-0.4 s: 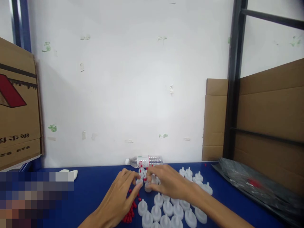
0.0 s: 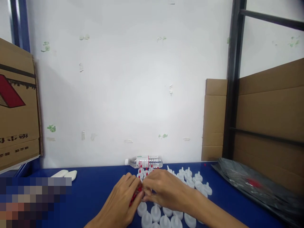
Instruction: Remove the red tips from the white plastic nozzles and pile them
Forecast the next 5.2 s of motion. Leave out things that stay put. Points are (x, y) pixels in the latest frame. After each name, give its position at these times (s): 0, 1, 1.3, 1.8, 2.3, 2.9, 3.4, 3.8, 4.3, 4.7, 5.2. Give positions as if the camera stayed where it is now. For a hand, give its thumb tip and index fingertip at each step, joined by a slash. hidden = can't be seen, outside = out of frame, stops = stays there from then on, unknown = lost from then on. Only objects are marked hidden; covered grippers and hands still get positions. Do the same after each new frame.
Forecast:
white plastic nozzle: (157, 179) (167, 179) (167, 179) (167, 179) (167, 179) (167, 179) (167, 179) (167, 179) (167, 179) (167, 179) hidden
white plastic nozzle: hidden (162, 170) (162, 170) (162, 170) (160, 171) (153, 178) (147, 185) (144, 186) (162, 169) hidden hidden
left hand: (141, 190)/(141, 196) (132, 179)/(135, 184) (132, 181)/(135, 184) (133, 182)/(134, 187) (130, 181)/(130, 192) (145, 189)/(147, 193) (142, 187)/(144, 189) (141, 180)/(140, 194) (124, 162)/(119, 177) (120, 174)/(117, 184) (129, 176)/(124, 188)
right hand: (144, 200)/(150, 197) (163, 165)/(164, 172) (167, 166)/(170, 172) (161, 163)/(162, 171) (157, 169)/(157, 170) (146, 192)/(139, 182) (148, 192)/(138, 184) (146, 191)/(144, 193) (158, 163)/(155, 166) (158, 168)/(168, 179) (158, 168)/(166, 178)

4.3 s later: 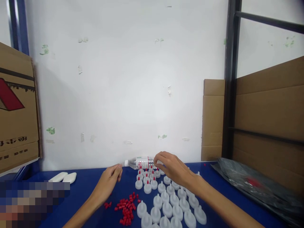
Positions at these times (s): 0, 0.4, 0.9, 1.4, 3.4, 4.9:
white plastic nozzle: (154, 184) (154, 184) (154, 184) (154, 184) (154, 184) (142, 186)
left hand: (123, 164)/(119, 179) (119, 176)/(116, 186) (128, 177)/(124, 190) (123, 184)/(123, 190) (126, 179)/(130, 179) (138, 184)/(138, 193)
right hand: (157, 164)/(154, 167) (157, 169)/(167, 180) (157, 169)/(165, 179) (156, 169)/(159, 179) unknown

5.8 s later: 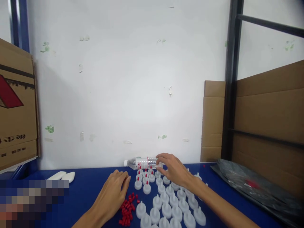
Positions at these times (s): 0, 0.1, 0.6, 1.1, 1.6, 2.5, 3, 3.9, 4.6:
white plastic nozzle: (161, 167) (158, 173) (153, 187) stops
white plastic nozzle: (152, 178) (152, 178) (152, 177) (152, 176) (145, 186) (156, 170) hidden hidden hidden
white plastic nozzle: (151, 172) (151, 172) (151, 172) (151, 172) (151, 172) (151, 172) (149, 168) (146, 163) (138, 177)
left hand: (130, 176)/(128, 187) (128, 176)/(127, 185) (125, 180)/(126, 187) (127, 183)/(125, 193) (140, 186)/(137, 191) (136, 184)/(133, 197) (129, 179)/(129, 186) (128, 175)/(131, 172) (132, 178)/(133, 183)
right hand: (158, 167)/(157, 165) (154, 175)/(154, 173) (152, 181)/(152, 180) (151, 176)/(154, 181) (145, 189)/(145, 190) (154, 169)/(151, 170) (152, 175)/(155, 186) (143, 165)/(144, 162) (138, 186)/(137, 178)

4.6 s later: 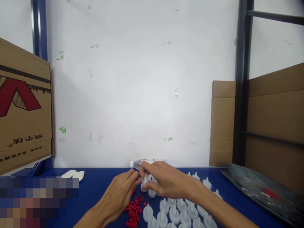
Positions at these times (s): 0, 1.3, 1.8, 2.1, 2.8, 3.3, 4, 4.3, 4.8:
white plastic nozzle: (145, 178) (159, 174) hidden hidden hidden hidden hidden hidden hidden
white plastic nozzle: (152, 191) (152, 191) (152, 191) (152, 192) (146, 184) (146, 182) (157, 169) (155, 176) (152, 199)
left hand: (139, 179)/(140, 184) (130, 176)/(134, 178) (129, 183)/(134, 181) (133, 186)/(133, 189) (145, 181)/(141, 190) (143, 179)/(142, 192) (139, 173)/(137, 188) (132, 178)/(136, 177) (131, 182)/(133, 186)
right hand: (145, 188)/(144, 179) (167, 180)/(157, 177) (161, 175)/(153, 174) (153, 192)/(152, 188) (145, 191)/(143, 189) (143, 195)/(142, 181) (155, 169)/(153, 168) (149, 185)/(150, 179) (151, 183)/(151, 183)

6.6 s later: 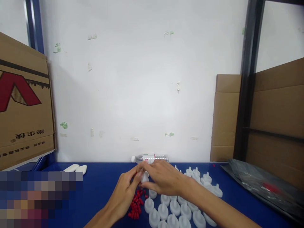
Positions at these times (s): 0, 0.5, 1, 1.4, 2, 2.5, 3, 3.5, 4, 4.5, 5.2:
white plastic nozzle: (145, 177) (151, 172) (153, 173) (153, 180) (153, 180) (153, 180) (153, 180) (153, 180) (153, 180) (153, 180) hidden
white plastic nozzle: (153, 171) (153, 171) (153, 171) (153, 171) (152, 168) (146, 173) (152, 171) (157, 169) hidden hidden hidden
left hand: (143, 170)/(144, 180) (138, 162)/(131, 177) (134, 169)/(134, 177) (133, 174)/(135, 177) (130, 179)/(132, 183) (141, 172)/(142, 178) (142, 171)/(136, 182) (136, 166)/(134, 179) (130, 177)/(134, 179) (133, 176)/(134, 181) (139, 173)/(139, 181)
right hand: (142, 185)/(141, 172) (154, 167)/(144, 170) (158, 173)/(149, 175) (157, 167)/(151, 170) (149, 169)/(150, 170) (145, 178)/(144, 175) (144, 178)/(144, 183) (154, 162)/(152, 163) (155, 170)/(158, 177) (147, 173)/(155, 180) (146, 184)/(145, 183)

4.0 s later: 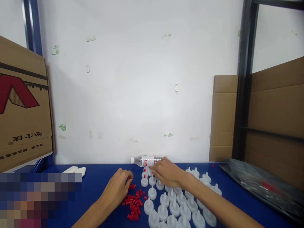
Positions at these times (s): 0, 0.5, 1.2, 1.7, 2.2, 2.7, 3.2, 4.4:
white plastic nozzle: (144, 182) (144, 182) (141, 181) (135, 180) (138, 179) (143, 173) (142, 174) (144, 188)
left hand: (129, 178)/(133, 180) (132, 177)/(133, 182) (138, 174)/(139, 182) (134, 178)/(137, 175) (138, 180)/(139, 178) (142, 171)/(145, 173) (141, 172)/(138, 184) (133, 177)/(134, 179)
right hand: (154, 171)/(157, 178) (146, 174)/(154, 181) (145, 185)/(144, 184) (145, 184)/(144, 184) (145, 185)/(144, 181) (142, 179)/(138, 172) (142, 176)/(139, 172) (143, 179)/(143, 179)

